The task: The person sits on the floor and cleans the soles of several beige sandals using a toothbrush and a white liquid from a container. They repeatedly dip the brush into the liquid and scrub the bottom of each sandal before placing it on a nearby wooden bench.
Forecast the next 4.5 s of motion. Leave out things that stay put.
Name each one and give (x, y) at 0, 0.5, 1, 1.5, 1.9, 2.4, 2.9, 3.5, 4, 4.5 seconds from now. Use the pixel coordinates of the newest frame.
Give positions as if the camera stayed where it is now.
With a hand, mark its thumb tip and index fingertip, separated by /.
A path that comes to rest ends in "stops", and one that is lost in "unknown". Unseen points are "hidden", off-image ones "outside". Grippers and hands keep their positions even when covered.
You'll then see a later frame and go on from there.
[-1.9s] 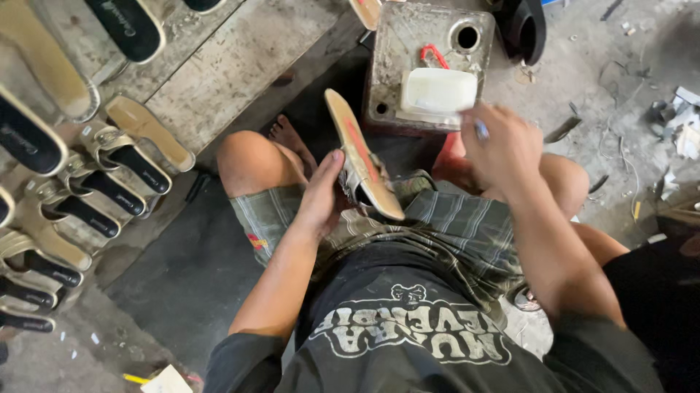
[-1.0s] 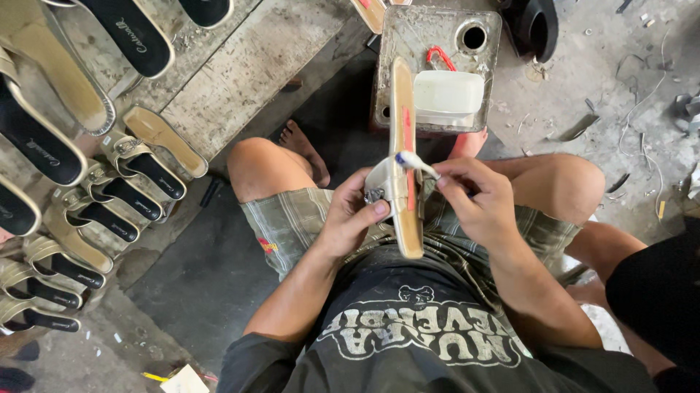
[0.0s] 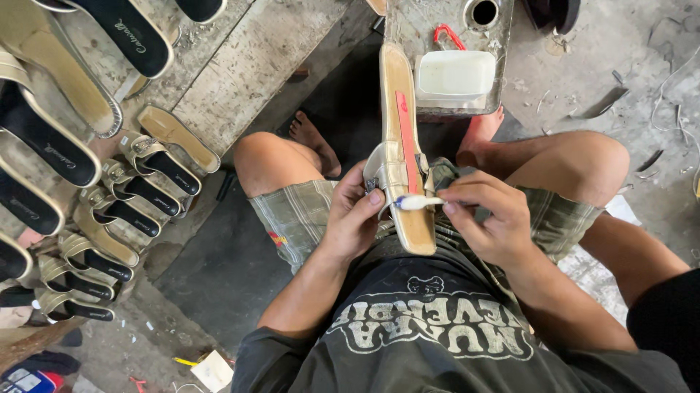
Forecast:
blue and white toothbrush: (437, 201) (449, 181) (455, 83) (431, 51) (622, 39) (602, 50) (612, 19) (588, 34) (576, 24) (591, 35)
beige sandal with red sole strip: (405, 151) (429, 162) (422, 199) (437, 168) (315, 21) (337, 7) (318, 7) stops
beige sandal with red sole strip: (161, 164) (161, 164) (161, 164) (161, 164) (161, 164) (161, 164) (161, 164) (161, 164) (161, 164) (153, 176)
loose tan outsole: (179, 139) (179, 139) (179, 139) (179, 139) (179, 139) (179, 139) (179, 139) (187, 125) hidden hidden
left hand: (380, 196)/(387, 160) (386, 209)/(399, 173) (425, 198)/(427, 167) (401, 170)/(400, 97) (309, 50)/(275, 8) (325, 33)/(308, 19) (297, 50)/(266, 32) (235, 122)/(209, 138) (164, 70)/(180, 74) (204, 188)/(179, 200)
right hand: (447, 201)/(445, 193) (465, 184)/(460, 176) (452, 146)/(431, 138) (440, 98)/(425, 96) (590, 42)/(578, 63) (564, 61)/(569, 82) (570, 42)/(567, 60) (549, 43)/(549, 68) (539, 44)/(545, 65) (551, 50)/(552, 70)

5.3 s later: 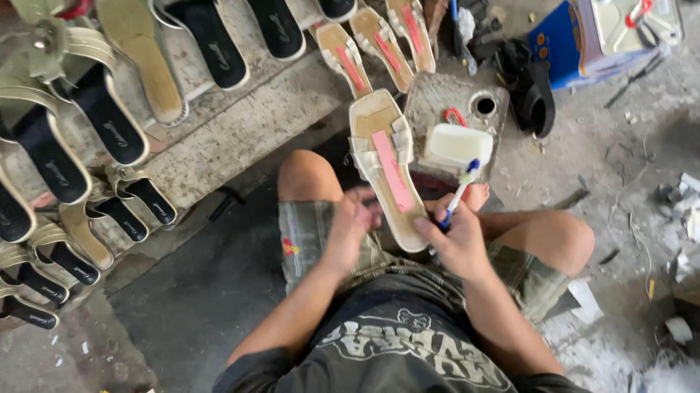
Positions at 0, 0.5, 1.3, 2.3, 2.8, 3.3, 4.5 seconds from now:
blue and white toothbrush: (456, 200) (491, 164) (465, 210) (451, 238) (459, 227) (459, 218) (466, 229)
beige sandal with red sole strip: (388, 171) (409, 218) (424, 183) (427, 185) (444, 204) (445, 217) (449, 240)
left hand: (360, 202)/(371, 188) (367, 200)/(376, 187) (419, 230)/(402, 192) (426, 236)/(415, 211) (437, 257)/(428, 207) (435, 270)/(426, 200) (429, 272)/(424, 192)
right hand: (418, 219)/(438, 218) (495, 173)/(498, 162) (475, 218)/(469, 205) (455, 241)/(454, 234) (465, 231)/(461, 223) (468, 226)/(466, 218) (473, 229)/(476, 223)

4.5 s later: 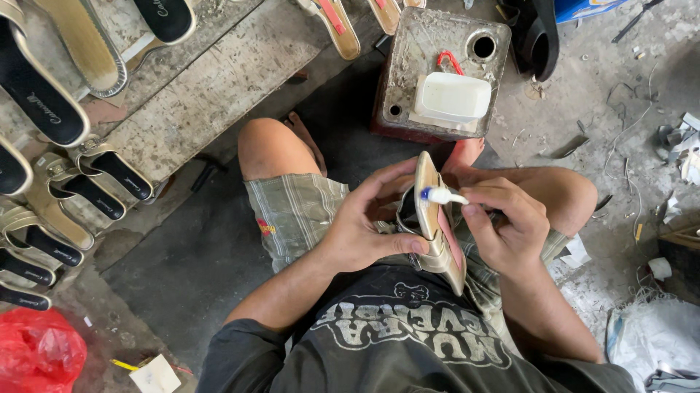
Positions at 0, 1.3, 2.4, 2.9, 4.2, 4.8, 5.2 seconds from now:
blue and white toothbrush: (462, 200) (487, 93) (443, 208) (440, 195) (445, 209) (441, 211) (467, 255)
beige sandal with red sole strip: (439, 224) (400, 210) (416, 213) (422, 217) (405, 202) (407, 207) (389, 185)
left hand: (420, 251)/(414, 161) (367, 167)/(393, 167) (390, 198)/(385, 144) (394, 199)/(386, 146) (377, 185)/(357, 137) (379, 180)/(361, 137) (343, 156)/(351, 140)
right hand: (469, 199)/(472, 193) (489, 96)/(487, 93) (455, 206)/(453, 198) (452, 195)/(453, 188) (460, 210)/(458, 203) (453, 213)/(453, 204) (440, 258)/(453, 228)

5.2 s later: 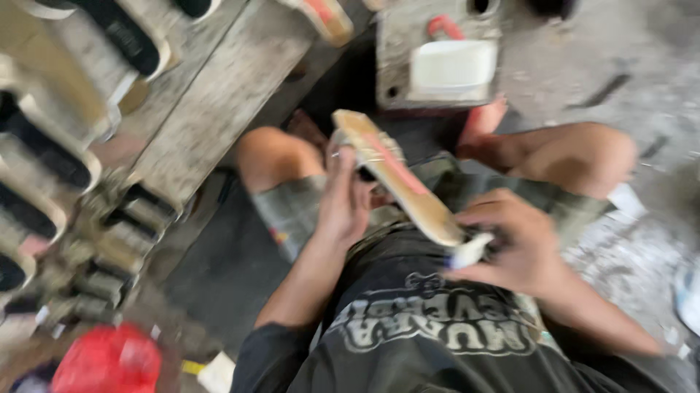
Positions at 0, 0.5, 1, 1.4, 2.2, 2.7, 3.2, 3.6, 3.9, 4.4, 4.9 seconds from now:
blue and white toothbrush: (477, 247) (466, 196) (478, 67) (510, 100) (427, 204) (433, 219) (443, 187) (442, 187) (451, 168) (464, 131) (453, 166)
beige sandal with red sole strip: (394, 177) (406, 175) (374, 160) (368, 167) (391, 184) (384, 169) (406, 180) (412, 184) (419, 181) (420, 190) (405, 183)
left hand: (339, 157)/(349, 136) (404, 196)/(377, 155) (404, 194)/(364, 147) (397, 180)/(365, 142) (405, 180)/(380, 168) (393, 169)/(376, 150) (422, 211)/(405, 153) (429, 224)/(409, 157) (426, 229)/(410, 153) (406, 218)/(408, 154) (393, 208)/(392, 144)
right hand: (449, 252)/(458, 219) (442, 191)/(455, 181) (476, 83)/(465, 74) (515, 106)/(515, 99) (437, 208)/(427, 197) (443, 221)/(437, 211) (453, 192)/(447, 182) (449, 191)/(446, 181) (461, 171)/(459, 159) (472, 138)/(471, 127) (461, 167)/(460, 158)

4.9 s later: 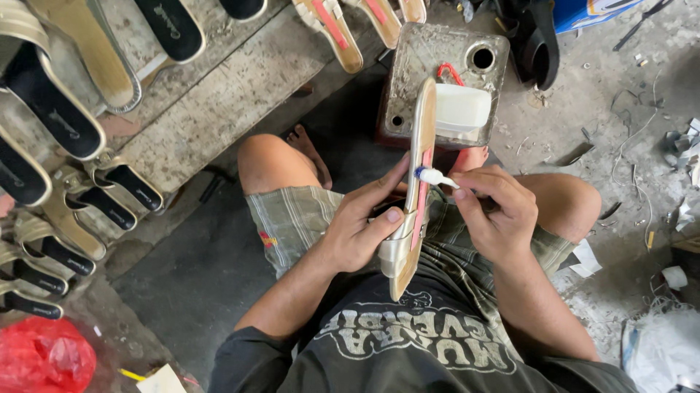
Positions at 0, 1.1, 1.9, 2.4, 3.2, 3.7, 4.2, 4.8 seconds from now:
blue and white toothbrush: (453, 184) (431, 206) (490, 126) (428, 201) (433, 209) (429, 215) (422, 229) (426, 218)
beige sandal with red sole strip: (412, 191) (387, 169) (378, 157) (395, 163) stops
left hand: (400, 212)/(404, 154) (362, 168)/(378, 140) (345, 158)/(380, 146) (378, 176)/(391, 154) (382, 180)/(394, 157) (381, 177)/(395, 155) (371, 171)/(389, 153) (374, 172)/(390, 152)
right hand: (460, 187)/(461, 177) (444, 209)/(440, 200) (498, 130)/(495, 124) (436, 207)/(433, 195) (445, 209)/(441, 198) (439, 215)/(437, 206) (434, 226)/(431, 219) (444, 221)/(437, 211)

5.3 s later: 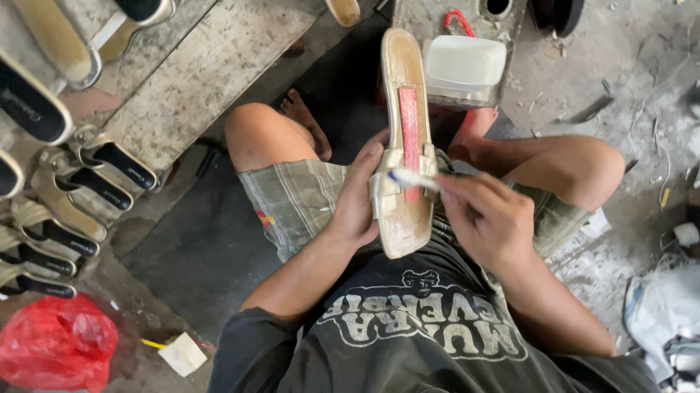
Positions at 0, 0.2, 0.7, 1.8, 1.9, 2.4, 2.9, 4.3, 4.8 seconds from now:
blue and white toothbrush: (433, 184) (442, 161) (469, 151) (621, 28) (613, 42) (603, 31) (603, 26) (396, 190) (486, 164)
beige sandal with red sole strip: (406, 143) (410, 153) (389, 160) (298, 6) (290, 6) (296, 8) (304, 14) stops
beige sandal with pink sole strip: (116, 159) (116, 159) (116, 159) (116, 159) (116, 159) (116, 159) (116, 159) (244, 177) (376, 177)
left hand: (376, 149)/(402, 131) (378, 151)/(410, 137) (426, 184)/(411, 127) (288, 35)/outside (280, 31)/outside (288, 24)/(269, 2) (233, 77)/(201, 69) (322, 221)/(317, 198) (302, 145)/(343, 104)
right hand: (449, 190)/(444, 176) (458, 166)/(456, 153) (472, 154)/(455, 135) (578, 36)/(571, 53) (576, 43)/(573, 63) (559, 37)/(562, 59) (558, 38)/(560, 56) (373, 219)/(373, 203) (444, 199)/(465, 195)

